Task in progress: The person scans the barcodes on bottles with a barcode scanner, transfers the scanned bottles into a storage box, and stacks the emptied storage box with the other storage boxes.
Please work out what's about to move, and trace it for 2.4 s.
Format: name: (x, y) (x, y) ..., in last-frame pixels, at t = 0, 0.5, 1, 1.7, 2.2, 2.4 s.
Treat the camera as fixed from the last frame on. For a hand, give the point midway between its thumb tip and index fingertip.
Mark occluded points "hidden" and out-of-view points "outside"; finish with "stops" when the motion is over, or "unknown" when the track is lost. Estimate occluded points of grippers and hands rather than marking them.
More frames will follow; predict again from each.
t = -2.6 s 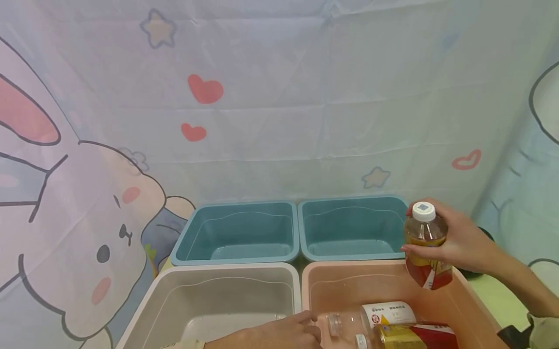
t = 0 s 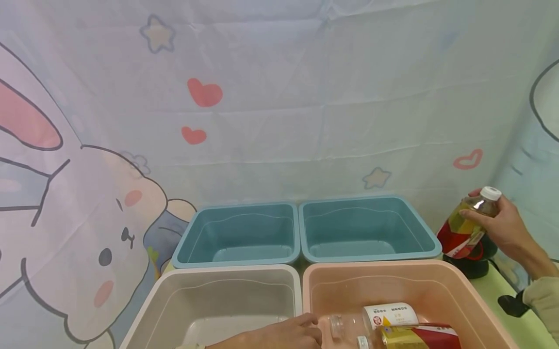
tea bottle with red and gold label: (466, 226) (468, 228) (472, 218) (447, 201) (415, 205) (406, 211)
right hand: (450, 202) (453, 204) (457, 195) (423, 183) (384, 191) (371, 198)

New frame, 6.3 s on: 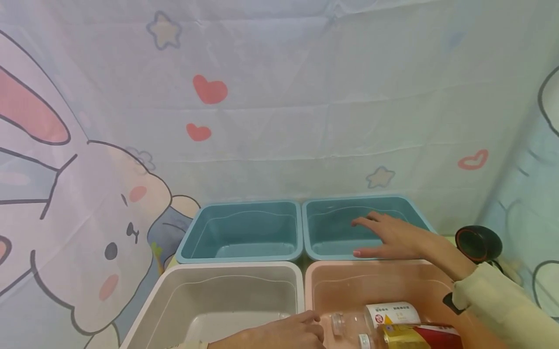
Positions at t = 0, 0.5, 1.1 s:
right hand: (346, 236) (350, 267) unknown

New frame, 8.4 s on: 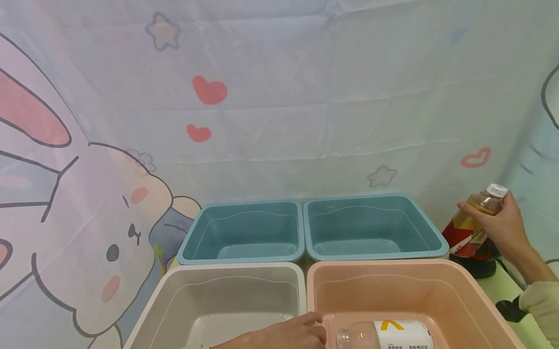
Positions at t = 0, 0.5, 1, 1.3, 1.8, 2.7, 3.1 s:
tea bottle with red and gold label: (473, 224) (473, 224) (474, 218) (471, 209) (462, 197) (402, 206) hidden
right hand: (456, 196) (457, 198) (460, 189) (455, 182) (438, 174) (370, 192) unknown

